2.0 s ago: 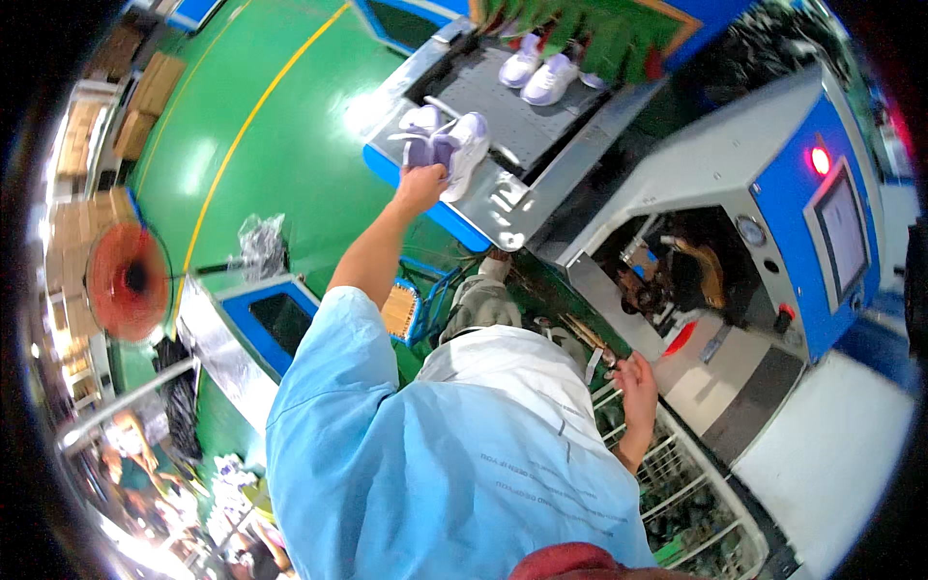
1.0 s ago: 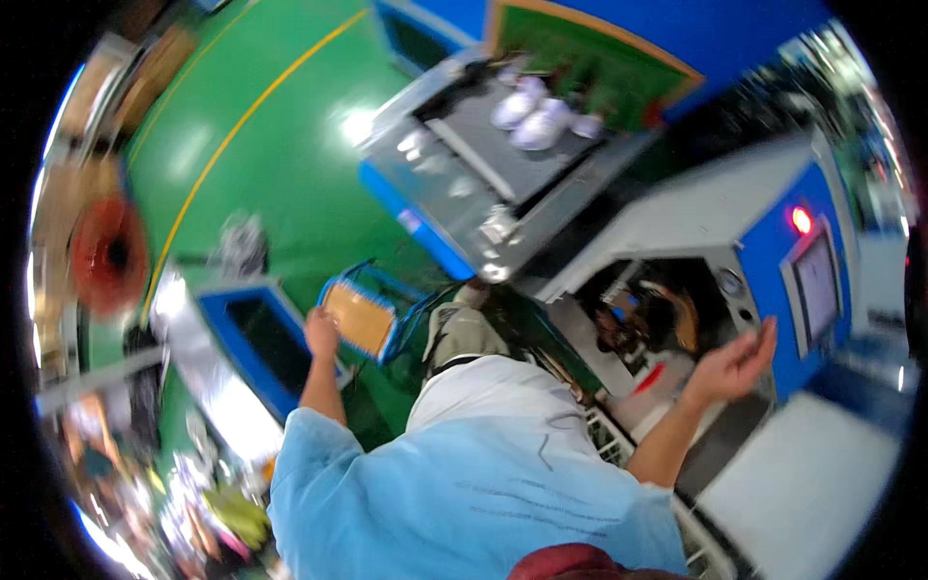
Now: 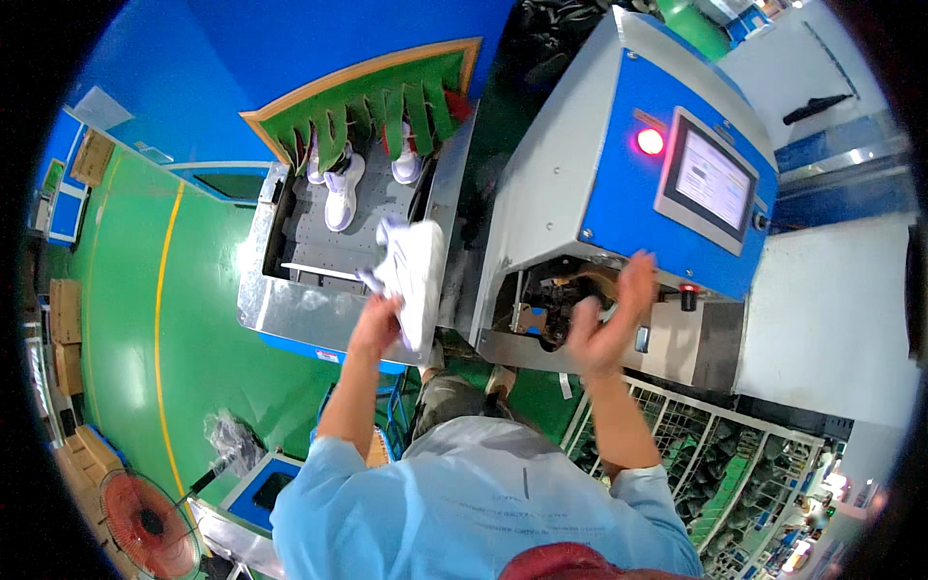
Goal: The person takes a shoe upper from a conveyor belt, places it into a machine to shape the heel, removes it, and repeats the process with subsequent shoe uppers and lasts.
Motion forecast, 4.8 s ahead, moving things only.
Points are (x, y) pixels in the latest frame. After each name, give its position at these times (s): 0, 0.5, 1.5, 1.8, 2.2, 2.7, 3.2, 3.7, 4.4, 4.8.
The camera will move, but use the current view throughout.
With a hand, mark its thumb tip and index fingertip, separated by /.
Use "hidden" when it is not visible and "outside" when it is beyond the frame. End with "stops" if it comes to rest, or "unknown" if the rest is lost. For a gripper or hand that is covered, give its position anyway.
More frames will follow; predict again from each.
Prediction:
white and lilac sneaker: (413, 283) (586, 351) (602, 393) (573, 405) (587, 406) (587, 324) (589, 301) (569, 394) (493, 386) (512, 372)
dark green shoe last: (432, 216) (555, 305) (581, 355) (535, 398) (553, 386) (560, 366) (565, 347) (571, 327) (558, 332) (624, 411)
small flat metal tool: hidden hidden hidden hidden (535, 380) (524, 388) (515, 370) (532, 358) (492, 362) hidden
left hand: (400, 298)/(405, 278) (565, 354)/(541, 319) (542, 410)/(530, 404) (541, 386)/(539, 387) (532, 388)/(524, 377) (519, 384)/(519, 388) (507, 365)/(513, 378) (522, 352)/(540, 371) (490, 357)/(497, 368) (539, 359)/(536, 360)
right hand: (583, 302)/(622, 264) (578, 409)/(629, 336) (619, 390)/(595, 376) (581, 422)/(584, 370) (599, 414)/(601, 368) (572, 339)/(613, 297) (572, 323)/(610, 292) (561, 424)/(592, 394) (577, 368)/(574, 346) (629, 444)/(633, 419)

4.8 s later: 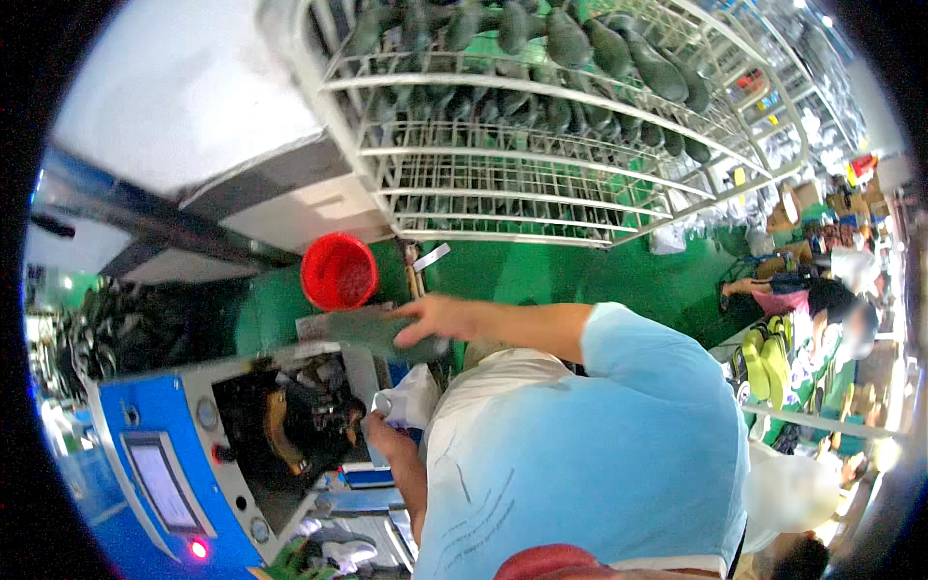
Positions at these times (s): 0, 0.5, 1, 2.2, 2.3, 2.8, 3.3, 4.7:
white and lilac sneaker: (410, 399) (320, 293) (423, 362) (431, 554) stops
white and lilac sneaker: (348, 552) hidden hidden (346, 558) (342, 547) (340, 540) (368, 419) (307, 435)
dark green shoe last: (380, 333) (663, 144) hidden hidden hidden hidden hidden hidden
dark green shoe last: hidden hidden hidden (343, 557) (339, 548) (348, 543) (358, 434) hidden
left hand: (377, 413)/(381, 407) (266, 308)/(291, 309) (367, 377)/(386, 374) (347, 545)/(351, 553) (349, 541)/(352, 547) (381, 529)/(353, 515) (400, 457)/(415, 455) (369, 442)/(370, 435)
right hand: (403, 348)/(383, 325) (672, 151)/(651, 147) (593, 157)/(590, 161) (267, 532)/(229, 520) (267, 528)/(228, 518) (339, 532)/(295, 515) (366, 396)/(361, 405) (317, 429)/(283, 423)

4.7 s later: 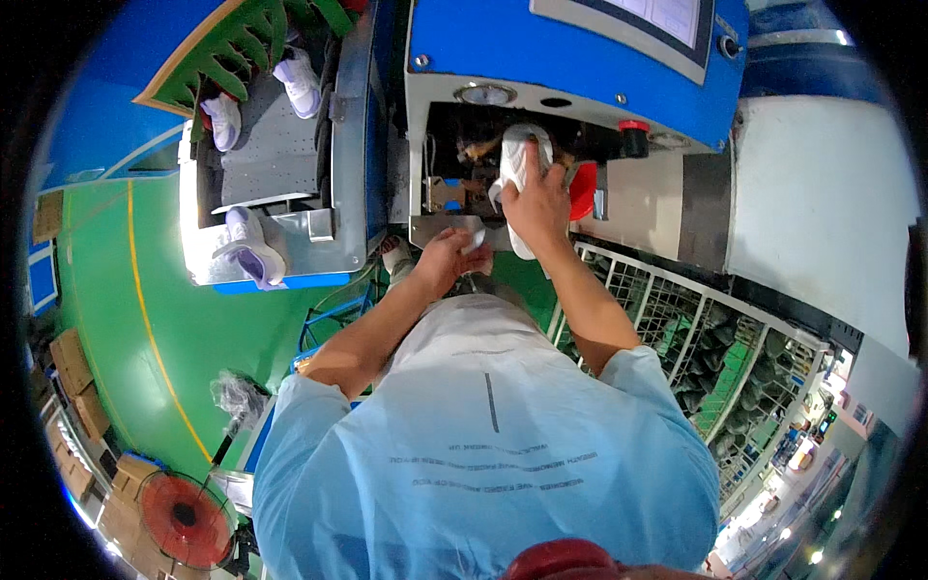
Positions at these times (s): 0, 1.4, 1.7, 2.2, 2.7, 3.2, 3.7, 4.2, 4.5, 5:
white and lilac sneaker: (249, 246) (249, 246) (249, 246) (249, 246) (249, 246) (234, 237) (259, 354) (336, 563) hidden hidden
white and lilac sneaker: (522, 181) (477, 307) (583, 283) (586, 345) (521, 298) (265, 245) (280, 346) (326, 549) hidden hidden
white and lilac sneaker: (300, 83) (300, 83) (300, 83) (300, 83) (300, 83) (300, 83) (300, 83) (300, 83) (300, 83) (290, 105)
dark green shoe last: hidden (511, 208) (642, 383) (618, 501) hidden hidden hidden hidden hidden hidden
left hand: (466, 233)/(470, 233) (475, 271)/(469, 250) (577, 189)/(571, 214) (597, 300)/(586, 297) (474, 323)/(461, 313) (282, 277)/(272, 272) (304, 371)/(296, 369) (333, 530)/(340, 535) (316, 301)/(300, 291) (315, 104)/(296, 108)
right hand: (510, 185)/(532, 145) (517, 239)/(518, 221) (639, 403)/(634, 385) (611, 507)/(617, 501) (642, 418)/(640, 414) (569, 290)/(574, 269) (518, 254)/(515, 227) (489, 240)/(475, 217) (512, 60)/(533, 13) (505, 88)/(521, 34)

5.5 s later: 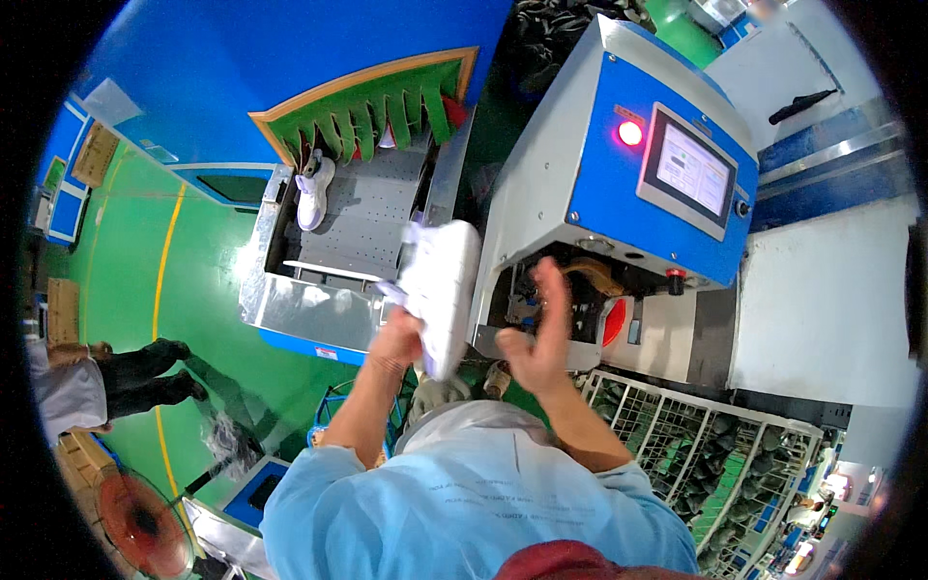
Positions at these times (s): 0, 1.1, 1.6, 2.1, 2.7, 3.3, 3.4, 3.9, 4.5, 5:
white and lilac sneaker: (438, 290) (602, 401) (616, 406) (583, 408) (592, 378) (584, 323) (586, 315) (593, 318) (515, 421) (531, 404)
dark green shoe last: hidden hidden (600, 367) (545, 393) (563, 351) hidden hidden hidden (564, 342) (627, 427)
small flat metal tool: hidden hidden hidden hidden (523, 366) (512, 367) (511, 364) (510, 352) hidden hidden
left hand: (430, 321)/(442, 281) (588, 413)/(556, 407) (548, 372)/(544, 393) (548, 374)/(545, 381) (524, 375)/(518, 370) (511, 369)/(511, 375) (509, 367)/(508, 373) (506, 350)/(506, 361) (510, 367)/(520, 381) (550, 353)/(541, 364)
right hand: (519, 317)/(559, 266) (599, 413)/(615, 369) (623, 402)/(605, 374) (594, 412)/(580, 374) (596, 386)/(607, 342) (562, 326)/(601, 288) (563, 320)/(603, 286) (563, 337)/(604, 311) (551, 394)/(572, 378) (617, 449)/(625, 427)

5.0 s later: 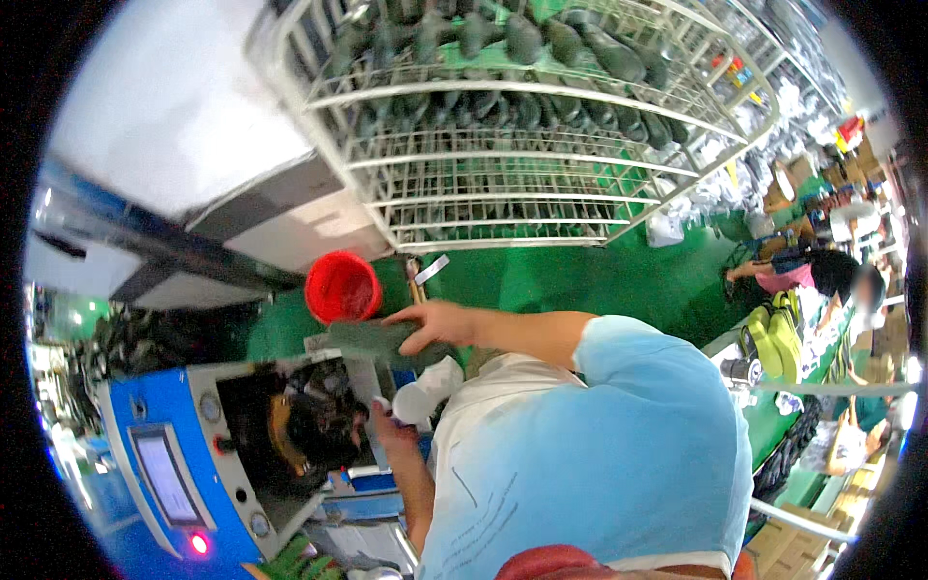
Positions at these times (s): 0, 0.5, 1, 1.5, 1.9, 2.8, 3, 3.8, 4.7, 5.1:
white and lilac sneaker: (426, 391) (333, 295) (424, 308) (422, 313) (449, 501) (437, 567) stops
white and lilac sneaker: outside outside outside outside outside (373, 574) (374, 567) (387, 450) (378, 445) (381, 445)
dark green shoe last: (380, 341) (677, 135) (671, 138) hidden hidden hidden hidden hidden hidden hidden
dark green shoe last: hidden hidden hidden hidden hidden outside (368, 574) (383, 478) (398, 454) (401, 451)
left hand: (371, 401)/(388, 391) (280, 298)/(299, 301) (383, 291)/(385, 294) (421, 338)/(412, 328) (448, 517)/(437, 514) (377, 575)/outside (367, 560)/(374, 567) (411, 470)/(407, 466) (372, 470)/(380, 456) (375, 462)/(387, 450)
right hand: (406, 349)/(385, 327) (685, 139)/(666, 131) (677, 139)/(668, 149) (662, 130)/(652, 129) (403, 201)/(399, 197) (277, 538)/(245, 531) (284, 536)/(251, 530) (363, 442)/(375, 453) (384, 438)/(347, 424) (386, 431)/(351, 421)

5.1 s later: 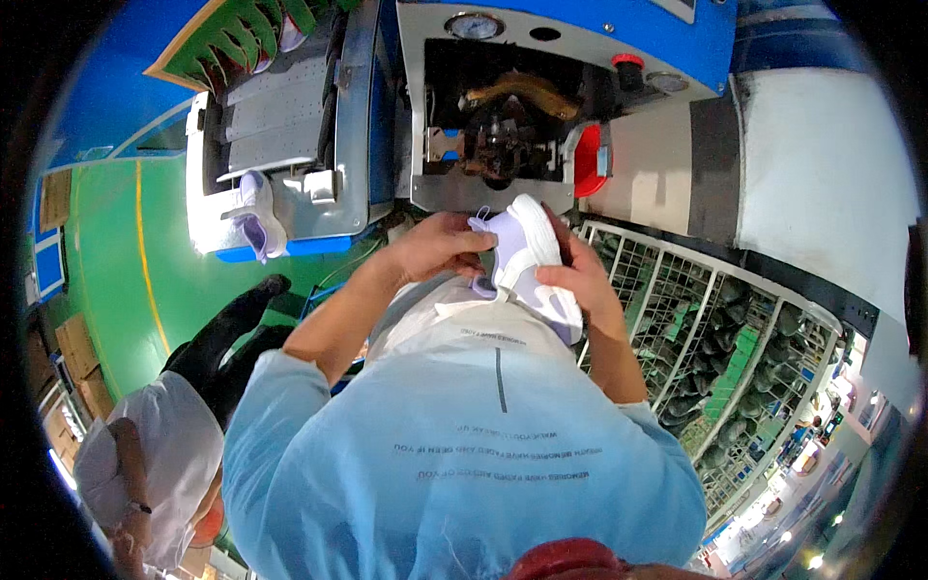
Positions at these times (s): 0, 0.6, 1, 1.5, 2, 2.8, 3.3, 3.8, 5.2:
white and lilac sneaker: (528, 264) (555, 213) (533, 159) (526, 161) (545, 221) (528, 152) (521, 127) (524, 204) (612, 198)
dark green shoe last: (486, 258) (520, 181) (520, 184) (520, 187) (519, 191) hidden hidden (524, 140) (634, 432)
small flat metal tool: hidden (504, 229) (494, 180) (479, 188) (506, 241) (502, 187) (459, 191) (471, 189) hidden
left hand: (492, 232)/(489, 238) (500, 243)/(501, 232) (496, 183)/(502, 186) (471, 191)/(477, 196) (496, 249)/(498, 234) (494, 190)/(501, 196) (451, 191)/(459, 202) (464, 189)/(482, 205) (633, 158)/(626, 176)
right hand: (538, 272)/(539, 210) (559, 210)/(568, 176) (525, 158)/(554, 107) (515, 166)/(542, 115) (561, 224)/(545, 203) (523, 163)/(555, 109) (515, 143)/(541, 102) (524, 241)/(547, 206) (629, 447)/(628, 435)

